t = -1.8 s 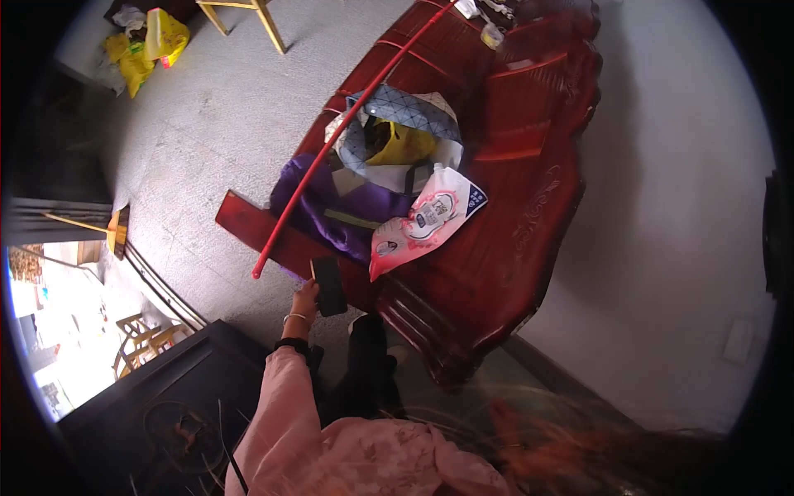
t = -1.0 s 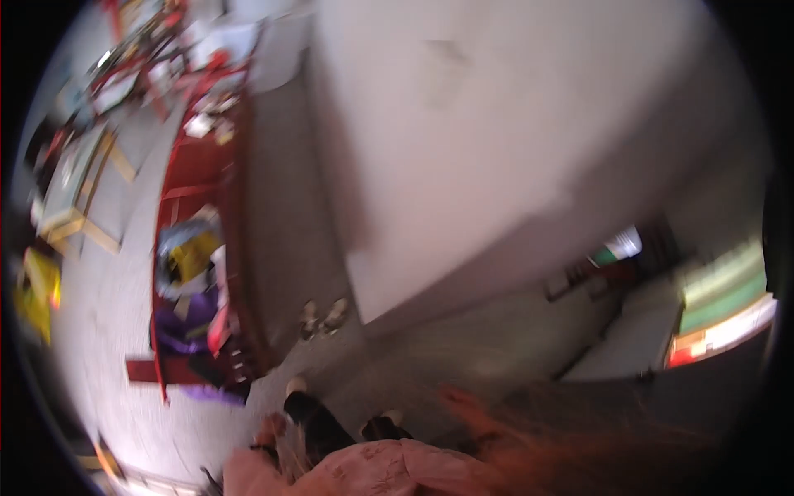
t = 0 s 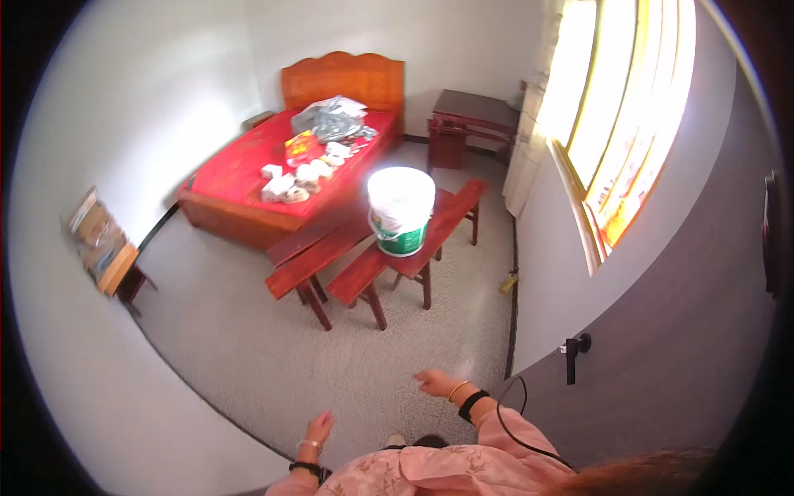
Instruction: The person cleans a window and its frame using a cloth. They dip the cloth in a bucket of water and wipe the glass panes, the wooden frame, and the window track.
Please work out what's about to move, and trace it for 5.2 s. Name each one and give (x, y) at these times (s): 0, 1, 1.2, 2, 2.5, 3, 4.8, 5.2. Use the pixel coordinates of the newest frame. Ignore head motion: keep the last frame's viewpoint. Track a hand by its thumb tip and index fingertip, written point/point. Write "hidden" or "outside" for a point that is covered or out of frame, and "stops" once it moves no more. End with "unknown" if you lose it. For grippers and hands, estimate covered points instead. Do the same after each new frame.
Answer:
light grey cleaning cloth: hidden hidden (402, 227) (397, 215) (395, 216) (396, 220) (400, 179) (398, 179)
left hand: (332, 419)/(330, 412) (399, 216)/(387, 199) (403, 217)/(393, 202) (401, 218)/(386, 210) (402, 218)/(392, 207) (397, 216)/(391, 208) (409, 184)/(387, 180) (392, 201)/(384, 198)
right hand: (419, 388)/(410, 378) (419, 207)/(406, 207) (403, 221)/(386, 219) (400, 202)/(391, 208) (407, 229)/(405, 235) (404, 206)/(393, 213) (401, 178)/(392, 176) (409, 160)/(399, 156)

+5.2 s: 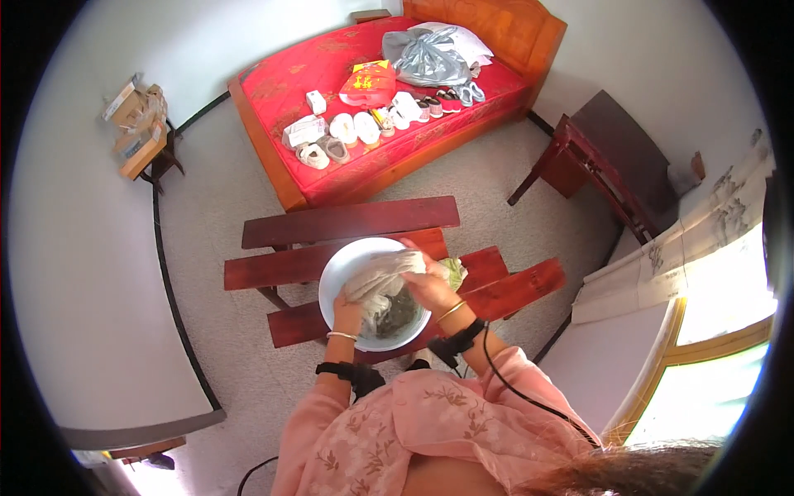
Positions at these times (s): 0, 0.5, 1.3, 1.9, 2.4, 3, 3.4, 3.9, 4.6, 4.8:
light grey cleaning cloth: (382, 275) (364, 290) (365, 295) (397, 318) (364, 293) (369, 303) hidden hidden (539, 463) (515, 479)
left hand: (363, 293)/(358, 278) (366, 300)/(364, 279) (344, 300)/(345, 285) (383, 320)/(401, 294) (350, 299)/(367, 292) (377, 316)/(379, 299) (379, 330)/(386, 319) (349, 317)/(355, 305) (532, 464)/(537, 456) (518, 475)/(542, 471)
right hand: (403, 274)/(401, 241) (375, 315)/(375, 274) (402, 289)/(389, 276) (387, 276)/(375, 277) (385, 275)/(374, 267) (377, 279)/(359, 275) (372, 288)/(358, 287) (387, 292)/(380, 281) (496, 476)/(532, 463) (509, 490)/(527, 482)

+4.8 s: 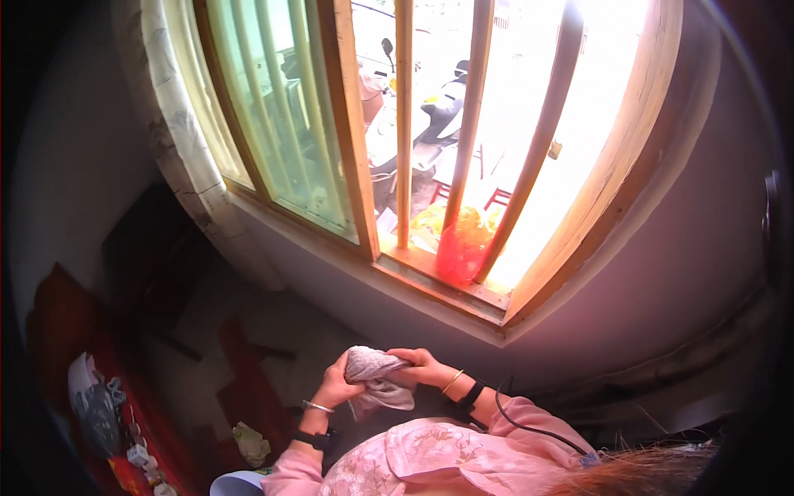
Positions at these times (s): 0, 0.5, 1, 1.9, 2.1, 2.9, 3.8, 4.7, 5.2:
light grey cleaning cloth: (377, 376) (388, 312) (404, 262) (387, 262) (420, 269) (415, 281) (422, 283) (600, 145) (600, 161)
left hand: (368, 378)/(361, 350) (377, 308)/(387, 305) (399, 293)/(401, 257) (363, 293)/(368, 263) (409, 291)/(421, 261) (389, 307)/(398, 278) (407, 290)/(418, 286) (548, 142)/(566, 130) (609, 192)/(612, 189)
right hand: (395, 373)/(385, 356) (400, 316)/(393, 297) (412, 271)/(410, 261) (394, 280)/(398, 269) (436, 296)/(436, 287) (416, 298)/(421, 280) (419, 316)/(417, 300) (584, 140)/(580, 113) (606, 180)/(604, 166)

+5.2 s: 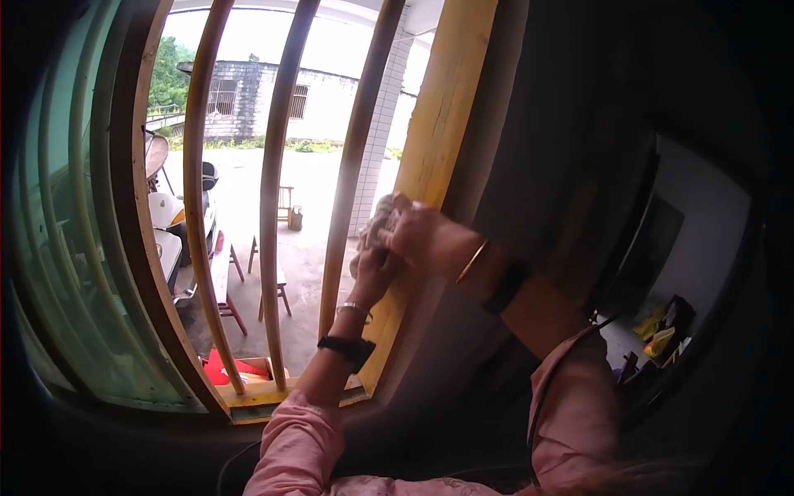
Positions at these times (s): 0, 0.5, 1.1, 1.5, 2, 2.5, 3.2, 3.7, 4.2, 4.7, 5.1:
light grey cleaning cloth: (382, 231) (361, 369) (461, 29) (438, 145) (371, 63) (320, 377) (269, 104) (269, 379) (221, 8) (202, 324) (229, 377)
left hand: (396, 250)/(396, 246) (382, 376)/(383, 370) (467, 29)/(454, 11) (437, 141)/(431, 112) (396, 71)/(376, 36) (319, 369)/(311, 357) (269, 123)/(257, 93) (254, 380)/(253, 371) (226, 42)/(210, 5) (224, 318)/(203, 305) (249, 390)/(231, 380)
right hand: (399, 245)/(390, 234) (375, 376)/(371, 375) (533, 366)/(527, 350) (524, 374)/(513, 365) (494, 370)/(487, 361) (490, 398)/(484, 391) (467, 393)/(460, 383) (451, 408)/(443, 398) (459, 389)/(451, 379) (443, 413)/(436, 403) (423, 400)/(414, 391)

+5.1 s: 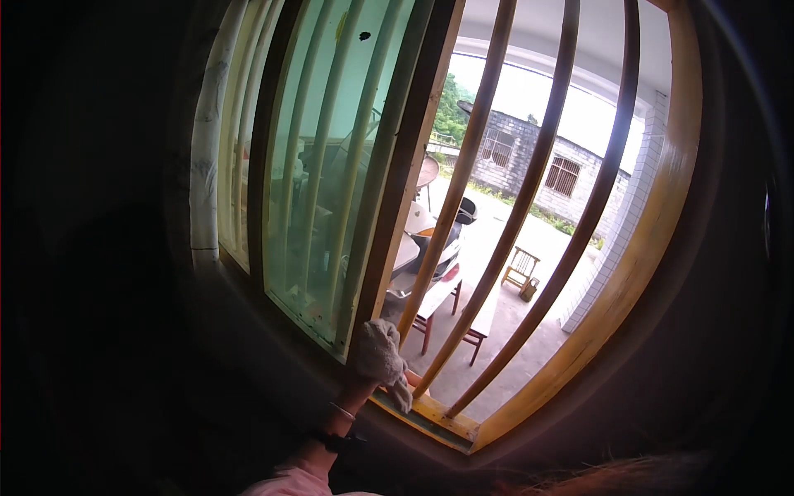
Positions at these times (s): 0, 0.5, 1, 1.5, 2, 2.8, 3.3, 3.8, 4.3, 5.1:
light grey cleaning cloth: (383, 356) (475, 69) (368, 324) (324, 357) (369, 186) (291, 106) (343, 238) (302, 318) (327, 370) (245, 286)
left hand: (388, 374)/(382, 359) (451, 92)/(457, 53) (376, 335)/(386, 321) (373, 384)/(379, 373) (392, 205)/(403, 190) (291, 123)/(292, 114) (344, 256)/(346, 247) (308, 329)/(308, 323) (338, 381)/(326, 350) (241, 282)/(244, 276)
right hand: (497, 487)/(499, 475) (472, 474)/(474, 463) (466, 486)/(466, 475) (479, 471)/(479, 459) (451, 433)/(451, 420) (435, 417)/(435, 406) (436, 454)/(434, 442) (454, 466)/(453, 455) (397, 451)/(389, 438) (368, 409)/(360, 399)

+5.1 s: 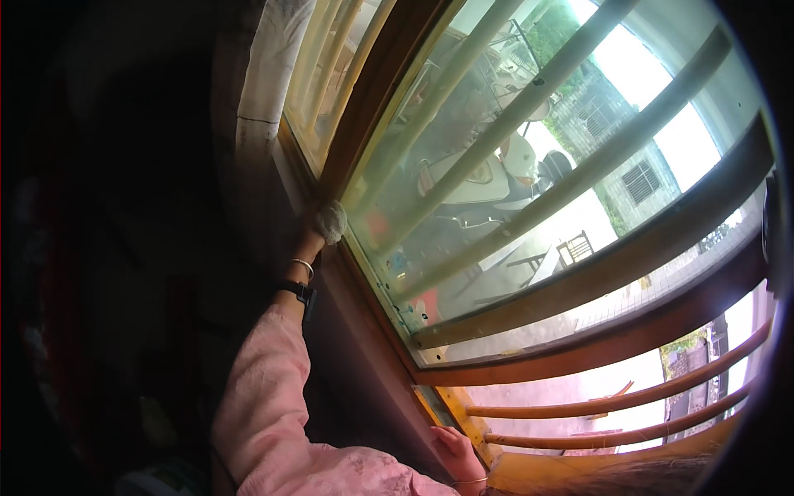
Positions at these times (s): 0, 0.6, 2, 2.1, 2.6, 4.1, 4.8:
light grey cleaning cloth: (329, 222) (393, 371) (331, 282) (321, 233) (393, 387) (400, 426) (443, 472)
left hand: (326, 215)/(332, 209) (393, 383)/(401, 357) (321, 292)/(320, 274) (325, 232)/(323, 214) (401, 395)/(404, 388) (393, 424)/(400, 425) (424, 474)/(434, 472)
right hand: (433, 445)/(431, 434) (429, 467)/(429, 455) (383, 438)/(378, 421) (399, 442)/(398, 425) (397, 468)/(399, 456) (411, 405)/(416, 397) (459, 469)/(465, 459)

